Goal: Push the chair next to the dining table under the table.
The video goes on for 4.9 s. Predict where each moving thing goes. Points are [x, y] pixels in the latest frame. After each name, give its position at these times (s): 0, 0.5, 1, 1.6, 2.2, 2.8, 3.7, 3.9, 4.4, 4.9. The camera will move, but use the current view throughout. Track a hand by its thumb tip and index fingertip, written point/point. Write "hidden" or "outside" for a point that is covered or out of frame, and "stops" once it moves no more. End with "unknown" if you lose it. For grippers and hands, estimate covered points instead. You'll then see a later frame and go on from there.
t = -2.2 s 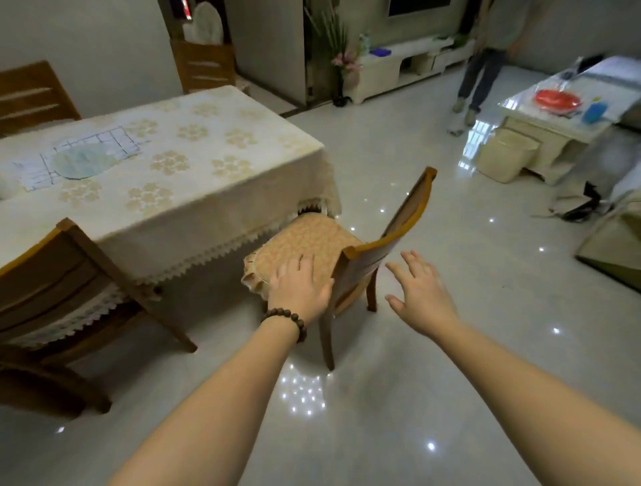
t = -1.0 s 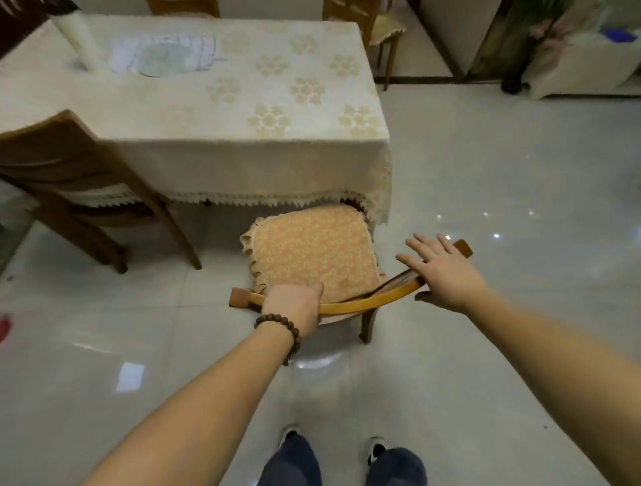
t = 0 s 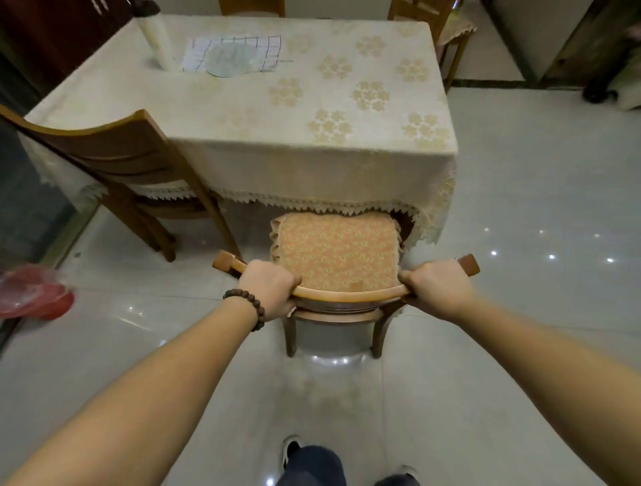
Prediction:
wooden chair with peach cushion: [339, 283] [315, 241] [326, 194] [320, 168] stops
left hand: [301, 291]/[293, 284] [283, 245]/[276, 238] [297, 185]/[290, 180] [294, 155]/[286, 149] [348, 120]/[342, 103] [525, 133]/[513, 113] [544, 38]/[525, 29] [540, 16]/[522, 8] outside outside
right hand: [400, 289]/[404, 283] [373, 242]/[374, 236] [371, 183]/[371, 178] [363, 146]/[362, 146] [377, 140]/[389, 111] [561, 151]/[580, 131] [581, 38]/[583, 22] [578, 15]/[578, 1] outside outside

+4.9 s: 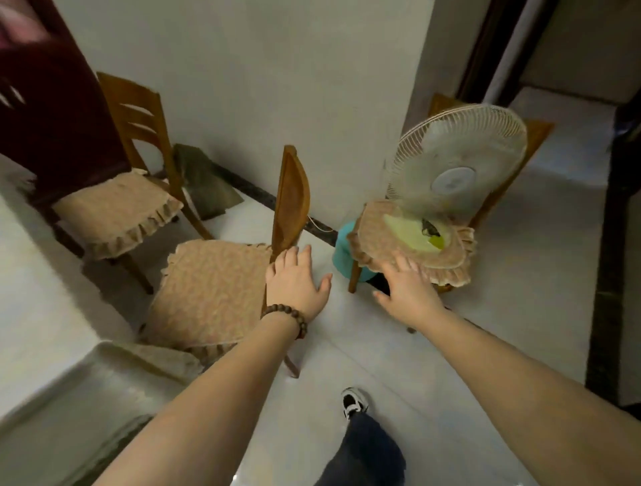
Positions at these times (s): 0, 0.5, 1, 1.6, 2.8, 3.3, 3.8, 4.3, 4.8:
wooden chair with peach cushion: [240, 281] [240, 281] [264, 244] [259, 248] [165, 246] [153, 242] [129, 251] [114, 268] [111, 272]
left hand: [331, 269]/[307, 242] [298, 178]/[274, 169] [275, 194]/[245, 201] [296, 227]/[282, 235] [190, 210]/[181, 221] [163, 187]/[156, 201] [127, 198]/[117, 214] [98, 221]/[76, 244] [84, 195]/[41, 216]
right hand: [374, 288]/[377, 253] [333, 178]/[321, 156] [301, 179]/[288, 179] [296, 179]/[295, 181] [153, 159]/[155, 165] [129, 160]/[126, 165] [85, 172]/[87, 177] [50, 190]/[60, 193] [63, 187]/[18, 189]

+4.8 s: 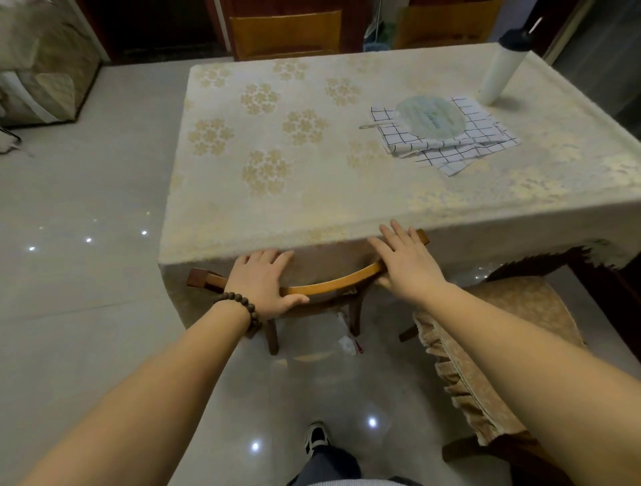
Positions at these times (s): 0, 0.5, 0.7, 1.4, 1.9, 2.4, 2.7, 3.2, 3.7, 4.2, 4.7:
wooden chair with peach cushion: [511, 376] [511, 376] [511, 376] [511, 376] [538, 374] [519, 364] [512, 348] [511, 328] [492, 316] [478, 289] [471, 274]
left hand: [310, 291]/[293, 245] [523, 302]/[492, 257] outside/[629, 308] outside outside outside outside outside outside [590, 276]/[593, 255] [557, 246]/[566, 223]
right hand: [373, 275]/[368, 231] [595, 301]/[611, 253] outside outside outside outside outside outside outside outside outside/[623, 225]

